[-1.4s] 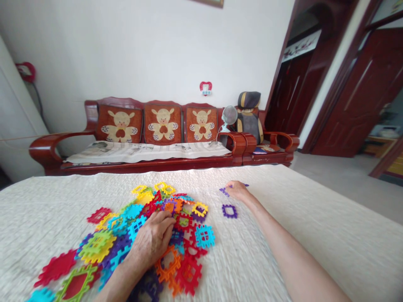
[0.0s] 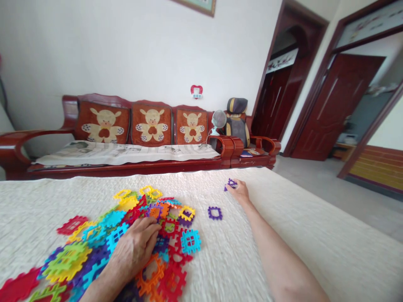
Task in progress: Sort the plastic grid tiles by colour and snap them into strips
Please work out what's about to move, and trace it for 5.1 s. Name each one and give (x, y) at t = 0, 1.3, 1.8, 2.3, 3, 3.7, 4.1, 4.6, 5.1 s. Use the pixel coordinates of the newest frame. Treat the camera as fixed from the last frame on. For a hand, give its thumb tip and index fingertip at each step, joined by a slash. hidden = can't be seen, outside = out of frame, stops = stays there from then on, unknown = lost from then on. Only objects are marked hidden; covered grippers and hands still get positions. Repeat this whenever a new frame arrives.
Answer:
left hand: (156, 232)/(162, 230) (153, 226)/(160, 224) (88, 248)/(103, 237) (95, 259)/(110, 248) (110, 267)/(126, 255) (76, 270)/(96, 250) (75, 280)/(103, 249) (134, 274)/(149, 260) (119, 260)/(123, 261)
right hand: (228, 185)/(233, 180) (224, 186)/(227, 178) (169, 241)/(161, 230) (155, 258)/(145, 253) (154, 271)/(149, 272) (138, 280)/(137, 273) (130, 291)/(130, 298) (145, 263)/(141, 263) (140, 265)/(140, 243)

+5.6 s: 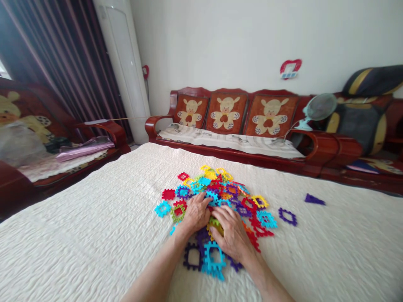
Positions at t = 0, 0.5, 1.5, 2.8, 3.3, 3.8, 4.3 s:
lime green window tile: (217, 226) (226, 223) (223, 227) stops
left hand: (206, 209)/(212, 199) (207, 205)/(210, 203) (208, 208)/(212, 204) (209, 200)/(215, 195) (208, 198)/(214, 194) (208, 213)/(214, 211) (203, 212)/(209, 211)
right hand: (213, 225)/(210, 213) (224, 216)/(223, 219) (243, 209)/(242, 207) (245, 207)/(242, 208) (245, 206)/(242, 209) (246, 206)/(243, 202) (232, 201)/(234, 198)

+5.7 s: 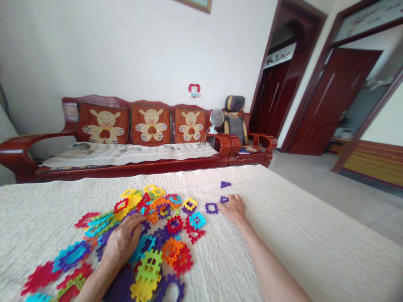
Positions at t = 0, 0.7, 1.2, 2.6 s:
purple square frame tile: (212, 208) (212, 208) (212, 208) (222, 198)
purple triangular tile: (224, 200) (226, 181) stops
right hand: (220, 203)/(227, 199) (223, 185)/(225, 178) (221, 186)/(226, 178) (227, 199)/(220, 192)

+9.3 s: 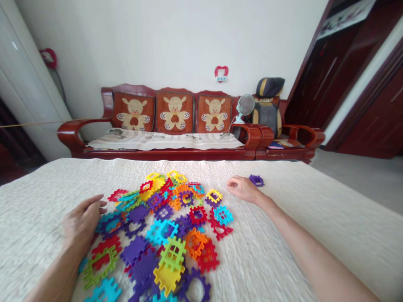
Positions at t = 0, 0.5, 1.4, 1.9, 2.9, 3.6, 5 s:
solid purple square tile: (213, 201) (213, 201) (216, 194) (230, 194) (258, 181) stops
yellow square frame tile: (214, 195) (213, 194) (201, 206) stops
right hand: (229, 187)/(229, 188) (216, 192)/(221, 198) (220, 195)/(218, 194) (234, 202)/(226, 187) (256, 184)/(262, 177) (254, 184)/(261, 176) (248, 208)/(241, 195)

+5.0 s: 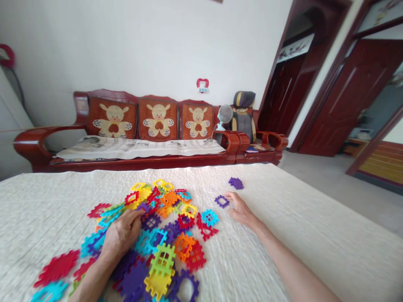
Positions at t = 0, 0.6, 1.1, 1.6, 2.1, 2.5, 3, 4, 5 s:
purple tile with arched opening: (222, 201) (230, 193) (237, 197) (239, 192) (232, 198) (231, 198) (238, 187) (238, 184) (234, 185)
right hand: (230, 208)/(224, 197) (229, 199)/(229, 189) (235, 200)/(238, 191) (238, 197)/(240, 186) (234, 198)/(232, 188) (230, 201)/(231, 190) (237, 192)/(240, 183) (238, 188)/(242, 183) (198, 223)/(184, 223)

